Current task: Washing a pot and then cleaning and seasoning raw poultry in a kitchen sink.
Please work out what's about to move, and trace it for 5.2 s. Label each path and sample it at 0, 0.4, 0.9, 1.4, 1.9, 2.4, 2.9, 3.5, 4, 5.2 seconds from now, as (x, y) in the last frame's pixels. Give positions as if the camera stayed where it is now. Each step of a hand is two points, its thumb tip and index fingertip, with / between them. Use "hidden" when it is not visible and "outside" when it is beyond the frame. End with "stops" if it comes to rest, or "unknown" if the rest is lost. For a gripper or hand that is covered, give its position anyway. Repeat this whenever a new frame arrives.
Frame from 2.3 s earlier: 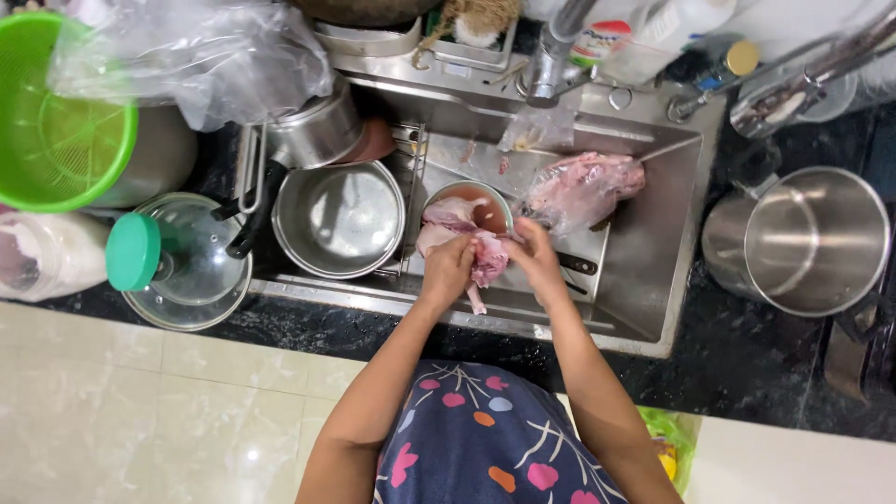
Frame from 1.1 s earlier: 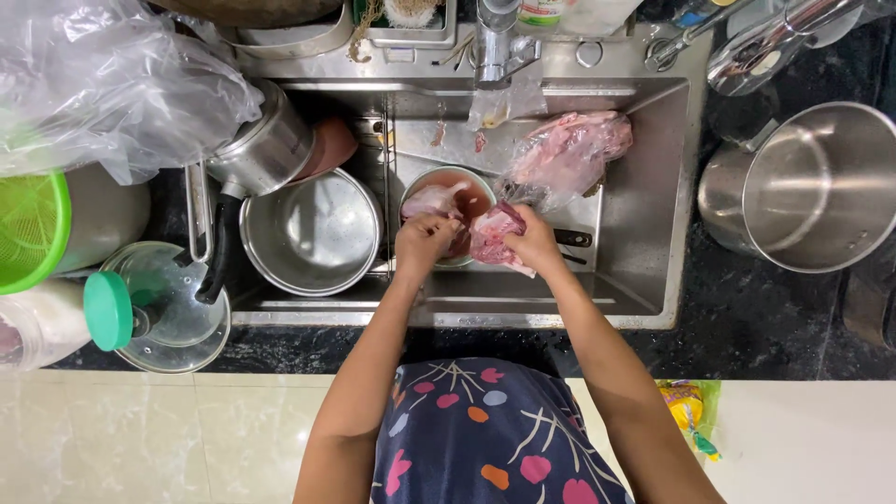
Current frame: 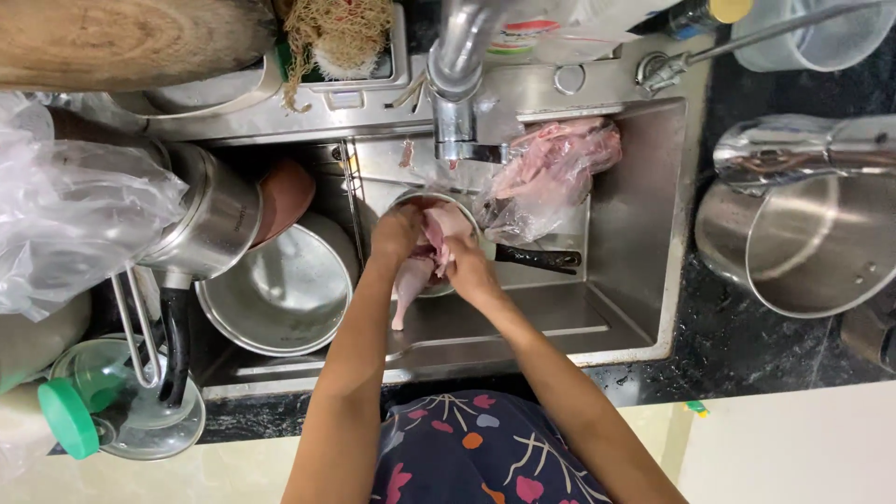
raw poultry thigh with pale skin: hidden hidden hidden (428, 227) (394, 234) (381, 255) (382, 258) (389, 242) (404, 261) (413, 273)
red bony raw poultry piece: (448, 232) (443, 241) (436, 237) (441, 253) stops
left hand: (417, 221)/(412, 208) (413, 220)/(406, 221) (421, 197)/(420, 183) (413, 244)/(415, 214) (383, 244)/(379, 229) (361, 265)/(367, 248) (357, 262)/(365, 238) (373, 244)/(394, 235) (388, 256)/(406, 245) (412, 279)/(401, 248)
right hand: (455, 259)/(448, 239) (453, 271)/(449, 265) (456, 252)/(457, 231) (468, 264)/(475, 247) (448, 217)/(443, 205) (435, 226)/(435, 226) (424, 231)/(411, 219) (408, 245)/(406, 216) (424, 245)/(429, 228) (435, 250)/(433, 242)

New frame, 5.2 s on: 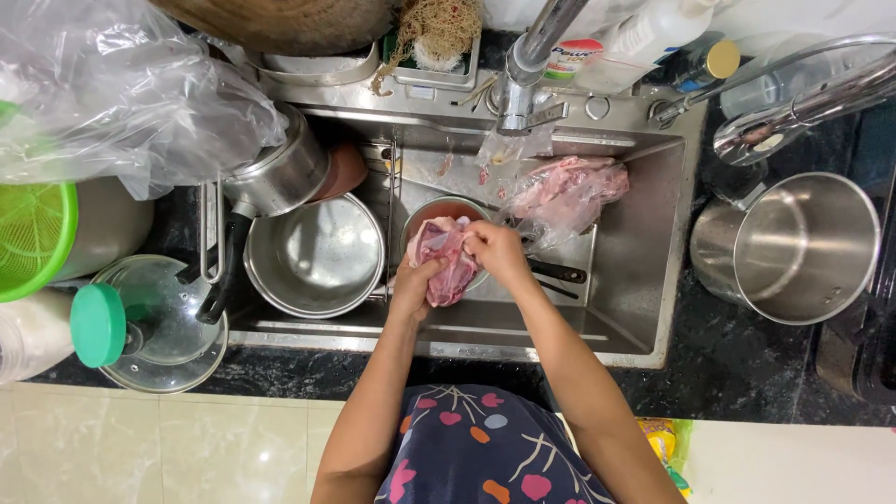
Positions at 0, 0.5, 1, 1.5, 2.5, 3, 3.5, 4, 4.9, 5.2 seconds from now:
raw poultry thigh with pale skin: (444, 258) (444, 263) (446, 266) (443, 277) (437, 268) (442, 275) (446, 268) (444, 264) (446, 274) (450, 279)
left hand: (443, 261)/(435, 235) (446, 266)/(438, 236) (441, 264)/(440, 247) (430, 266)/(441, 257) (419, 268)/(428, 247) (428, 269)/(438, 260) (434, 249)/(453, 250) (427, 247)/(445, 244) (449, 255)/(465, 259) (452, 259)/(465, 265)
right hand: (467, 239)/(465, 232) (467, 250)/(461, 232) (475, 243)/(470, 235) (471, 256)/(465, 244) (463, 305)/(457, 293) (468, 245)/(468, 248) (470, 300)/(457, 267) (477, 293)/(463, 282) (459, 304)/(451, 286) (458, 309)/(456, 301)

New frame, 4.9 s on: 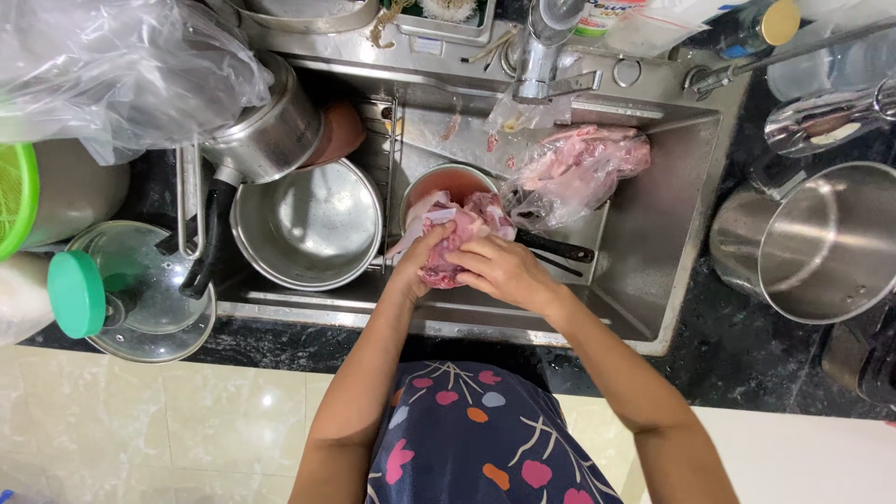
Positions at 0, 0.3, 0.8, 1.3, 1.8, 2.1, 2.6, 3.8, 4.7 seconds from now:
raw poultry thigh with pale skin: (447, 244) (450, 248) (447, 240) (442, 232) (444, 210) (418, 200) (435, 199) (434, 209) (438, 230)
left hand: (450, 222)/(466, 227) (453, 226)/(466, 233) (442, 222)/(455, 225) (432, 216)/(438, 211) (429, 200)/(425, 188) (415, 188)/(407, 180) (426, 191)/(422, 182) (417, 194)/(417, 184) (427, 211)/(454, 222)
right hand: (460, 276)/(453, 257) (458, 282)/(457, 273) (465, 268)/(461, 256) (466, 252)/(463, 244) (451, 255)/(455, 252) (441, 271)/(444, 268) (445, 247)/(451, 226) (472, 236)/(483, 234) (480, 230)/(469, 211)

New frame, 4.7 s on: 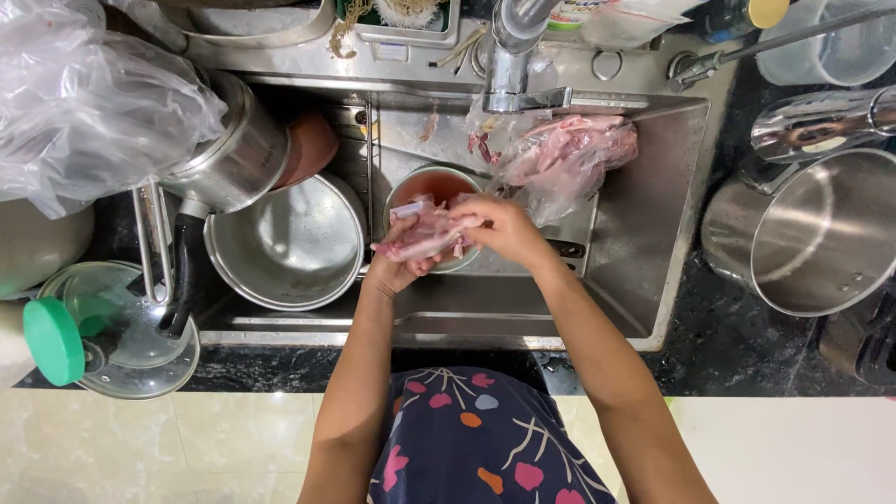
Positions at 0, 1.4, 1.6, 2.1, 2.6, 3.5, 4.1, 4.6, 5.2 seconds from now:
raw poultry thigh with pale skin: (424, 235) (426, 234) (426, 236) (419, 260) (438, 230) (445, 243) (445, 247) (447, 234) (438, 254)
red bony raw poultry piece: (472, 218) (472, 218) (472, 218) (468, 219) (462, 222) (429, 141) stops
left hand: (412, 216)/(441, 224) (407, 223)/(422, 212) (409, 226)/(421, 215) (414, 246)/(412, 241) (447, 187)/(436, 199) (432, 221)/(434, 223) (431, 221)/(433, 224) (436, 249)/(424, 235) (437, 239)/(443, 229)
right hand: (467, 233)/(454, 214) (452, 237)/(457, 207) (447, 241)/(453, 222) (472, 209)/(473, 206) (460, 220)/(457, 209) (435, 221)/(433, 205) (439, 236)/(441, 201) (460, 214)/(464, 198) (485, 224)/(481, 213)

